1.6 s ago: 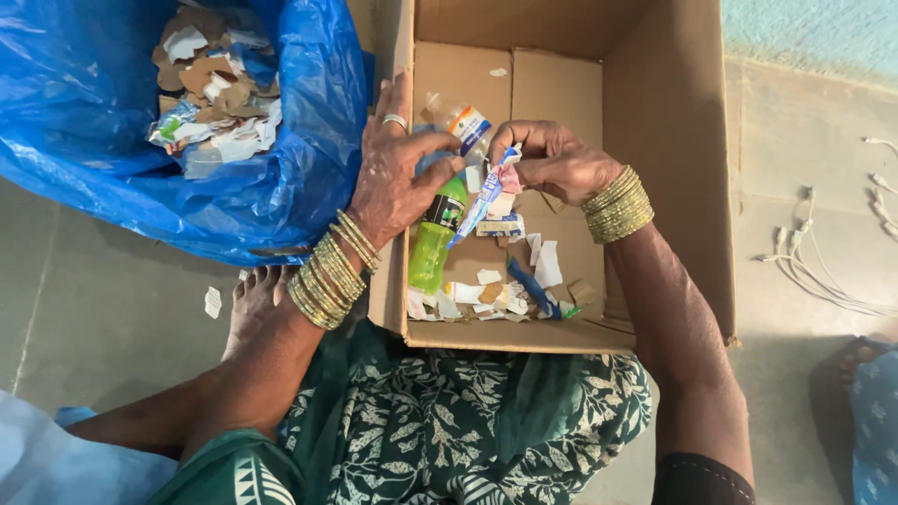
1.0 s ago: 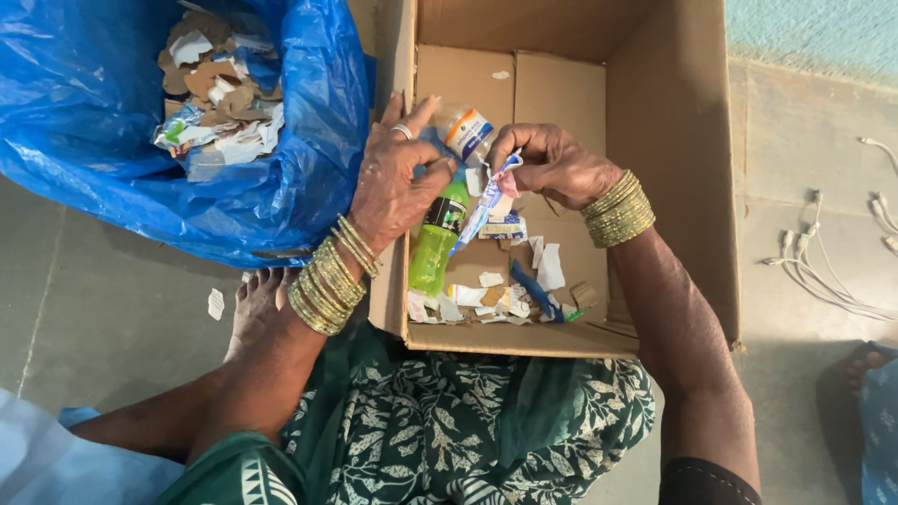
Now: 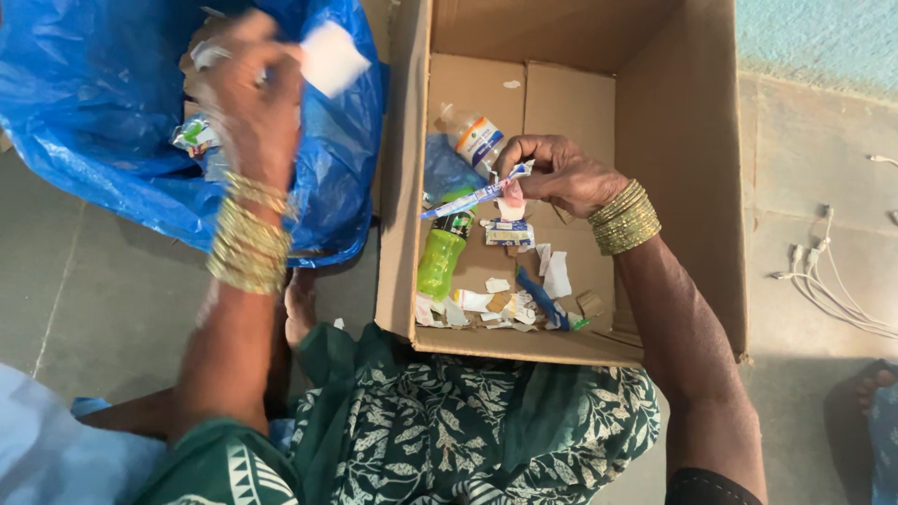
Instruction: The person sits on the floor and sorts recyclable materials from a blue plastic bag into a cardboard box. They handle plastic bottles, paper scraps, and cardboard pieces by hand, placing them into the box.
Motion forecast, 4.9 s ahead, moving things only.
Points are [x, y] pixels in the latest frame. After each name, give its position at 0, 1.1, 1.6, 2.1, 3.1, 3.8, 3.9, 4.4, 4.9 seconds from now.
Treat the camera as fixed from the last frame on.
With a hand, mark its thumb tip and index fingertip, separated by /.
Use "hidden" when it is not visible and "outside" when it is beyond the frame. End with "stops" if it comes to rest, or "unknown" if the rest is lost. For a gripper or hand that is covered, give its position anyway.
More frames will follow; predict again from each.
blue and white wrapper strip: [477, 195] [487, 173] [298, 108] hidden hidden hidden hidden hidden hidden
small bunch of white and pink paper scraps: [512, 201] [505, 193] [506, 183] [495, 175] [491, 188] [491, 165] [494, 162] hidden hidden
small white paper scrap: hidden hidden hidden hidden [487, 202] [476, 177] [440, 151] hidden hidden
dark foil wrapper: hidden hidden hidden hidden hidden hidden hidden [481, 182] [332, 106]
left hand: [296, 63]/[293, 64] [465, 175]/[461, 175] [283, 119]/[280, 121] [484, 178]/[470, 171] [248, 117]/[243, 114] [462, 177]/[456, 170] [421, 150]/[408, 146] [444, 177]/[438, 151] [326, 125]/[332, 130]
right hand: [506, 189]/[507, 182] [498, 179]/[492, 163] [498, 175]/[494, 162] [477, 195]/[473, 178] [505, 149]/[486, 163] [509, 141]/[478, 153] [515, 135]/[476, 154] [538, 117]/[461, 156] [502, 168]/[505, 190]

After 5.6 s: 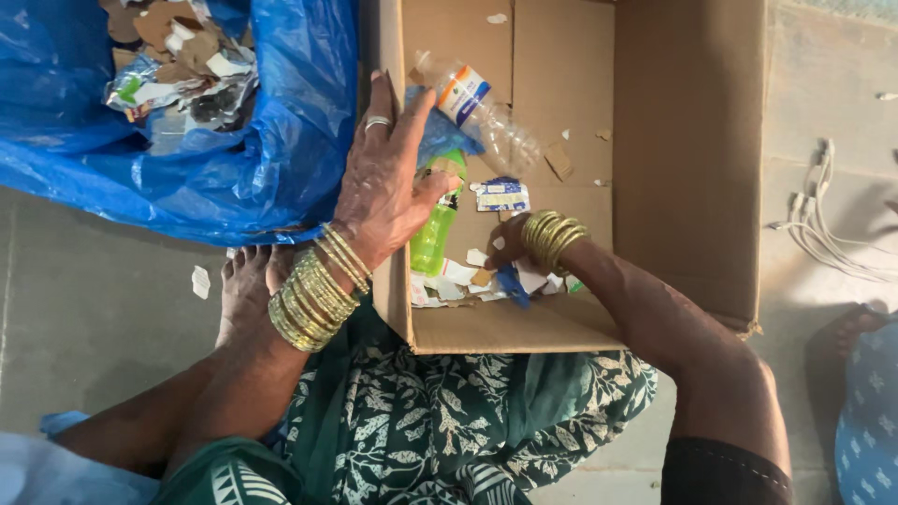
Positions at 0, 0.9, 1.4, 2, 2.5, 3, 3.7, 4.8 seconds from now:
handful of paper and plastic scraps: [502, 278] [450, 291] [445, 296] [450, 300] [455, 299] [457, 296] [485, 273] [519, 177]
green plastic bottle: [435, 217] [435, 217] [435, 217] [432, 209] [433, 198] [429, 225] stops
blue plastic strip: [512, 285] [460, 290] [452, 291] [465, 296] [470, 301] [476, 301] [503, 275] [522, 248]
left hand: [451, 181]/[423, 85] [451, 175]/[435, 93] [452, 178]/[439, 103] [453, 178]/[440, 107] [452, 177]/[442, 106] [451, 176]/[443, 107] [450, 167]/[440, 106] [458, 179]/[449, 162]
right hand: [497, 265]/[498, 255] [433, 287]/[444, 251] [416, 301]/[406, 276] [417, 309]/[419, 282] [418, 304]/[422, 271] [423, 307]/[420, 270] [448, 290]/[434, 268] [481, 151]/[483, 142]

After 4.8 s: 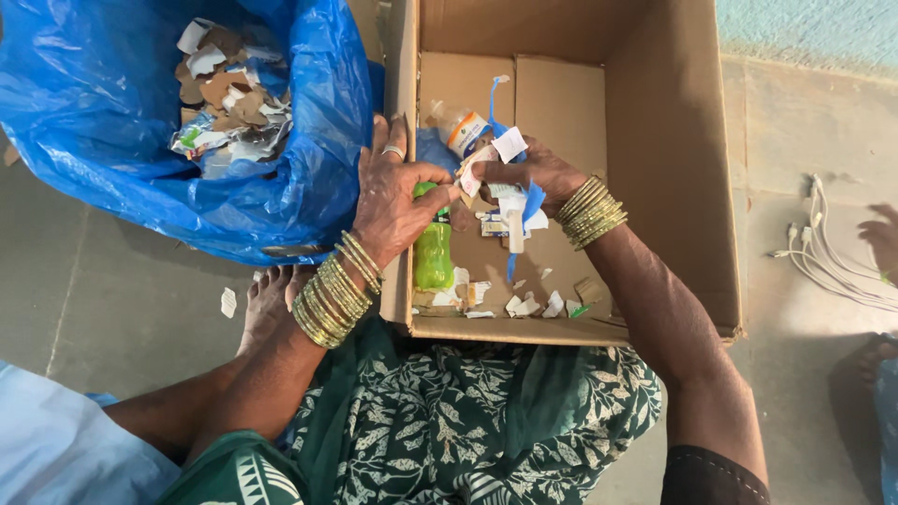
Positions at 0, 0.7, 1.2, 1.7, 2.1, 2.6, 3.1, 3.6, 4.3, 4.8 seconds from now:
handful of paper and plastic scraps: [501, 180] [501, 180] [500, 179] [500, 179] [496, 180] [500, 173] [499, 171] [496, 175] [486, 200] [492, 202]
blue plastic strip: [514, 252] [480, 264] stops
small brown cardboard scrap: hidden [461, 189] [463, 194] [467, 197] [418, 133] hidden hidden hidden hidden hidden
square white paper scrap: [509, 143] [512, 143] [508, 144] [503, 146] [510, 145] [514, 137] [510, 140] [502, 142] [468, 149] [328, 153]
left hand: [458, 195]/[450, 182] [443, 192]/[438, 186] [455, 193]/[457, 185] [456, 193]/[456, 191] [400, 134]/[401, 133] [360, 137]/[361, 121] [429, 167]/[437, 165] [363, 120]/[339, 101] [471, 136]/[470, 135] [304, 90]/[306, 94]
right hand: [478, 172]/[481, 166] [476, 166]/[477, 166] [474, 168]/[475, 164] [473, 169]/[474, 164] [478, 166]/[479, 159] [479, 157]/[481, 155] [478, 160]/[478, 159] [471, 164]/[473, 162] [455, 197]/[451, 174] [465, 190]/[466, 172]

